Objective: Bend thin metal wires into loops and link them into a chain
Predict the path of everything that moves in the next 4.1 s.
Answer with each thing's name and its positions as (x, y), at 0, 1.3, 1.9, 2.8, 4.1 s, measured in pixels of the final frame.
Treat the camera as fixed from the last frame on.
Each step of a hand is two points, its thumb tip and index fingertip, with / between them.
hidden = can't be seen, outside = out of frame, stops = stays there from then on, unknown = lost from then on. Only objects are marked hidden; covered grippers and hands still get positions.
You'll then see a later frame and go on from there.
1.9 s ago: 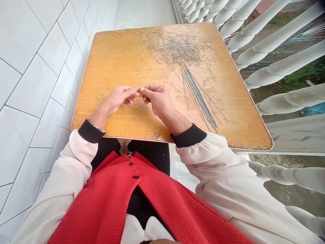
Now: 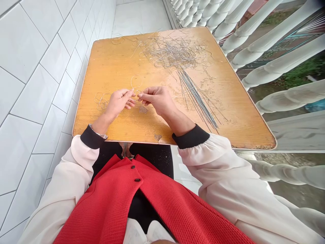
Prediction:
left hand: (135, 86)/(134, 96) (132, 88)/(130, 91) (130, 87)/(129, 87) (130, 91)/(130, 90) (136, 89)/(135, 95)
right hand: (134, 95)/(141, 99) (130, 96)/(136, 101) (132, 93)/(135, 96) (132, 98)/(133, 100) (134, 91)/(138, 98)

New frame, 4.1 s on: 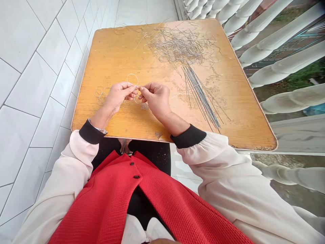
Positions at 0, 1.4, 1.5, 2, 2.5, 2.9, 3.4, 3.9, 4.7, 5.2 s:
chain of linked wire loops: (133, 97) (128, 98) (130, 98) (131, 99) (133, 101) (136, 98) (136, 97) (137, 98) (139, 97) (139, 95)
left hand: (138, 84)/(137, 90) (134, 83)/(131, 88) (135, 85)/(131, 89) (133, 89)/(132, 93) (137, 96)/(134, 101) (140, 101)/(138, 104) (141, 102)/(142, 104) (143, 93)/(139, 100) (144, 99)/(143, 105) (147, 91)/(143, 98)
right hand: (136, 86)/(139, 93) (129, 94)/(134, 99) (132, 90)/(136, 94) (138, 93)/(133, 94) (136, 87)/(138, 93) (143, 85)/(145, 90) (142, 84)/(145, 90) (138, 89)/(140, 90) (139, 82)/(144, 91) (147, 76)/(148, 86)

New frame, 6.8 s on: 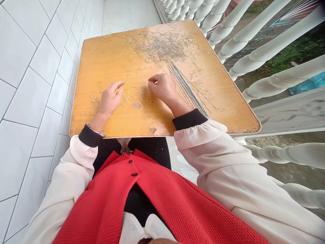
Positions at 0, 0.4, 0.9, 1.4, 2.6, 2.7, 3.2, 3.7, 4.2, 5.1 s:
chain of linked wire loops: (128, 95) (121, 98) (115, 99) (115, 95) (112, 97) (112, 97) (112, 99) (111, 98) (109, 100) (109, 96)
left hand: (122, 89)/(125, 84) (133, 105)/(131, 93) (123, 103)/(117, 91) (122, 113)/(120, 101) (90, 112)/(92, 103) (89, 112)/(90, 104) (88, 114)/(92, 110) (96, 109)/(94, 100) (95, 111)/(91, 103) (98, 112)/(107, 109)
right hand: (149, 83)/(147, 82) (135, 110)/(135, 96) (122, 110)/(120, 96) (131, 116)/(128, 102) (105, 123)/(101, 110) (106, 124)/(103, 111) (106, 128)/(106, 115) (104, 119)/(101, 106) (110, 108)/(107, 102) (115, 112)/(107, 107)

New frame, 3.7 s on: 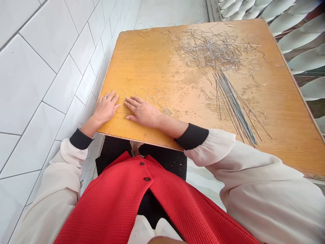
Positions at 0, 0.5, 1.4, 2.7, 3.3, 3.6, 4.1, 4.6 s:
left hand: (119, 104)/(118, 95) (117, 107)/(114, 97) (121, 108)/(130, 107) (121, 93)/(123, 84) (107, 108)/(110, 101) (109, 122)/(112, 114) (126, 116)/(132, 107) (123, 113)/(131, 104)
right hand: (124, 117)/(124, 102) (135, 106)/(131, 100) (139, 112)/(131, 105) (142, 113)/(139, 97) (115, 120)/(112, 108) (127, 143)/(121, 128) (142, 141)/(140, 124) (139, 134)/(138, 119)

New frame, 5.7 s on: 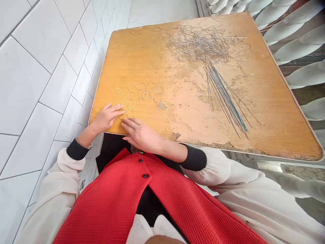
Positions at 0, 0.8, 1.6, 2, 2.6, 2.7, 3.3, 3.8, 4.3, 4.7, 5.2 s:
chain of linked wire loops: (133, 96) (133, 95) (134, 95) (133, 96) (141, 95) stops
thin metal wire: (157, 41) (157, 41) (157, 41) (157, 41) (156, 42) (156, 42) (154, 43) outside (172, 64) (162, 83) (155, 84)
left hand: (116, 115)/(124, 114) (117, 90)/(123, 84) (119, 96)/(125, 86) (123, 100)/(128, 89) (118, 58)/(121, 60) (126, 61)/(129, 64) (132, 71)/(135, 75) (127, 58)/(129, 59) (160, 58)/(158, 72) (153, 80)/(154, 90) (145, 78)/(149, 81)
right hand: (123, 137)/(120, 125) (144, 114)/(139, 101) (148, 112)/(144, 99) (149, 111)/(141, 98) (197, 54)/(188, 57) (197, 43)/(190, 41) (152, 46)/(154, 49) outside (184, 55)/(186, 59) (173, 71)/(176, 77) (175, 83)/(165, 88)

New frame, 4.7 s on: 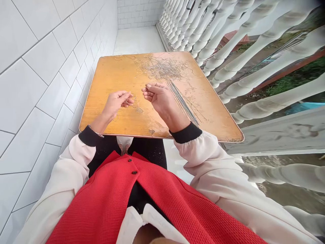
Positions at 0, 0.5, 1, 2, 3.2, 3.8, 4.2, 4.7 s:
thin metal wire: (137, 93) (132, 93) (132, 94) (132, 98) (133, 99) (134, 100) (135, 100) (135, 105)
left hand: (131, 91)/(133, 98) (125, 89)/(128, 91) (124, 95)/(125, 99) (129, 101)/(132, 105) (130, 104)/(133, 102) (132, 105)/(133, 104) (134, 98)/(132, 105) (130, 95)/(128, 103)
right hand: (144, 85)/(147, 89) (146, 93)/(141, 97) (143, 93)/(142, 93) (130, 100)/(137, 104) (130, 101)/(135, 105) (130, 102)/(134, 104) (123, 106)/(130, 109) (130, 104)/(131, 109)

